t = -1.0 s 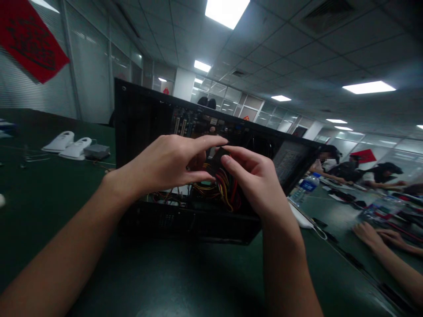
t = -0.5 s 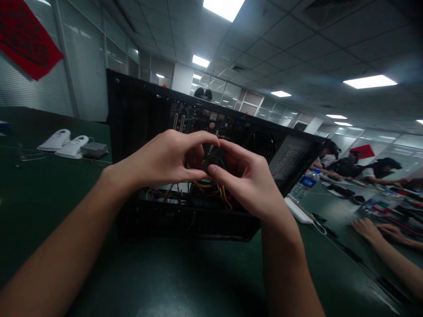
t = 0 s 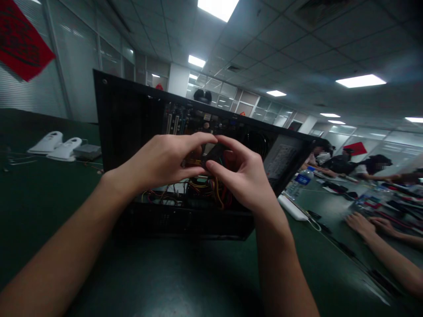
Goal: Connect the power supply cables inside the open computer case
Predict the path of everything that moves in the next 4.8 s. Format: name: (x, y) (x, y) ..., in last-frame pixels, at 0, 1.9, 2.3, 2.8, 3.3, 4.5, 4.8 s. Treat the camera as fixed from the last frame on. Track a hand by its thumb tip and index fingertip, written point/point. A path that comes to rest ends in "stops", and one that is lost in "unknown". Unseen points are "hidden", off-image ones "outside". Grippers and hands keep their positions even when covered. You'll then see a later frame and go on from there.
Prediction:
black power connector with multicolored cable bundle: (214, 164) (199, 180) (198, 187) (195, 188) stops
right hand: (206, 163)/(208, 138) (209, 176)/(204, 175) (208, 183)/(206, 182) (204, 182)/(203, 182) (207, 181)/(205, 179) (204, 181)/(200, 180) (203, 182)/(200, 181)

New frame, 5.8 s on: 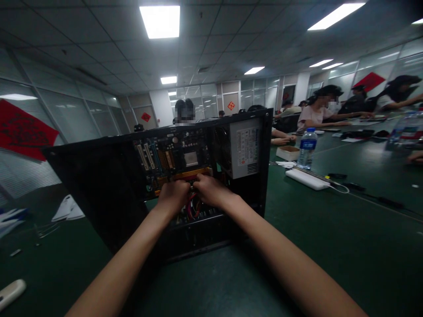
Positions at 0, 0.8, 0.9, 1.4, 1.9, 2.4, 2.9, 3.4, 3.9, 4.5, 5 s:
left hand: (186, 191)/(186, 193) (188, 190)/(187, 192) (190, 191)/(188, 192) (188, 192)/(188, 191) (191, 189)/(191, 193) (189, 191)/(191, 193) (190, 191)/(193, 191) (190, 191)/(193, 192) (190, 191)/(193, 190) stops
right hand: (198, 191)/(195, 191) (196, 190)/(195, 189) (196, 190)/(196, 189) (197, 189)/(197, 189) (196, 189)/(196, 188) (203, 189)/(201, 190) (204, 187)/(203, 190) (204, 186)/(203, 190) (204, 187)/(202, 189) stops

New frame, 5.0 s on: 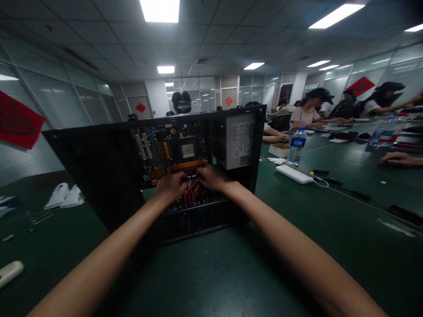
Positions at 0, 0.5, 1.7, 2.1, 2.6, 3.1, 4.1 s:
black power connector with multicolored cable bundle: (192, 188) (190, 188) (192, 199) (194, 195) (196, 191) (198, 190) (175, 194)
left hand: (187, 182)/(187, 178) (185, 182)/(187, 179) (191, 194)/(192, 192) (188, 195)/(189, 195) (189, 191)/(189, 194) (185, 186)/(188, 172) (173, 193)/(181, 172)
right hand: (200, 178)/(198, 177) (200, 177)/(199, 178) (188, 189)/(186, 183) (188, 196)/(193, 204) (194, 202)/(197, 206) (191, 166)/(193, 179) (168, 179)/(181, 197)

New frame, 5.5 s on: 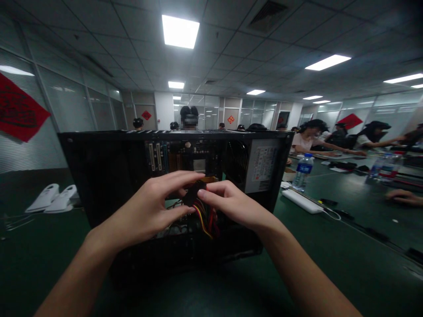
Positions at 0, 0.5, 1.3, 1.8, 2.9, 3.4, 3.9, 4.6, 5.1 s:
left hand: (196, 209)/(207, 177) (196, 210)/(207, 178) (194, 216)/(207, 186) (189, 206)/(200, 179) (189, 200)/(192, 200) (192, 198)/(193, 193) (191, 197)/(190, 197) (190, 197)/(190, 198) (193, 199)/(192, 198)
right hand: (195, 193)/(200, 210) (192, 200)/(198, 211) (206, 185)/(198, 190) (201, 200)/(187, 193) (206, 202)/(204, 199) (206, 203)/(204, 201) (204, 204)/(203, 201) (202, 194)/(201, 195) (203, 198)/(202, 196)

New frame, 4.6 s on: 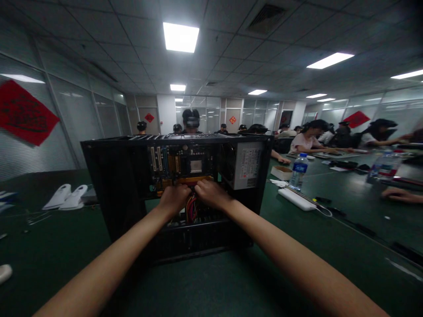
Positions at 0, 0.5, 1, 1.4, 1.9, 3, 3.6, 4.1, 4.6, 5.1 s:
black power connector with multicolored cable bundle: (192, 204) (193, 205) (193, 204) (194, 203) (194, 205) (196, 204) (199, 212) (200, 211) (202, 210) (203, 208)
left hand: (189, 194)/(188, 196) (191, 196)/(190, 196) (192, 196)/(189, 198) (192, 196)/(190, 197) (193, 194)/(193, 197) (191, 194)/(192, 196) (197, 205)/(197, 198) (195, 208)/(196, 209) (201, 210)/(201, 215) (201, 208)/(200, 214)
right hand: (199, 192)/(199, 193) (200, 195)/(200, 194) (199, 196)/(201, 195) (200, 193)/(200, 192) (201, 195)/(200, 193) (204, 194)/(202, 195) (196, 196)/(196, 197) (193, 206)/(195, 215) (202, 220)/(202, 222) (200, 218)/(207, 222)

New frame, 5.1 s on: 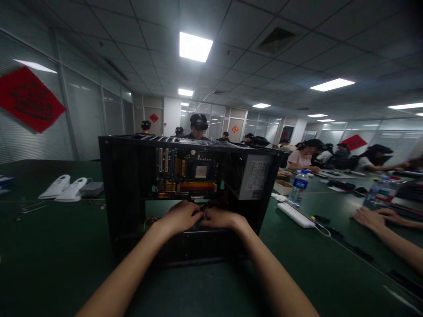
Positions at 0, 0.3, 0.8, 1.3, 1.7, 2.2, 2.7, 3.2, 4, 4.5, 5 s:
black power connector with multicolored cable bundle: (204, 214) (208, 215) (188, 219) (202, 217) (202, 202) (202, 206) (199, 209) (197, 209) (197, 216) (198, 212) (197, 210)
left hand: (203, 213)/(201, 219) (203, 205)/(206, 204) (187, 212)/(184, 207) (194, 239)/(208, 194) (183, 209)/(199, 177) (187, 214)/(201, 183) (188, 220)/(201, 183) (190, 222)/(201, 195) (192, 231)/(207, 200) (194, 226)/(206, 196) (194, 224)/(205, 196)
right hand: (200, 224)/(207, 229) (201, 189)/(203, 203) (199, 209)/(198, 215) (196, 217)/(203, 226) (201, 201)/(202, 210) (199, 201)/(202, 213) (195, 206)/(200, 216) (191, 230)/(189, 220) (196, 232)/(188, 227) (195, 227)/(191, 224) (194, 224)/(193, 225)

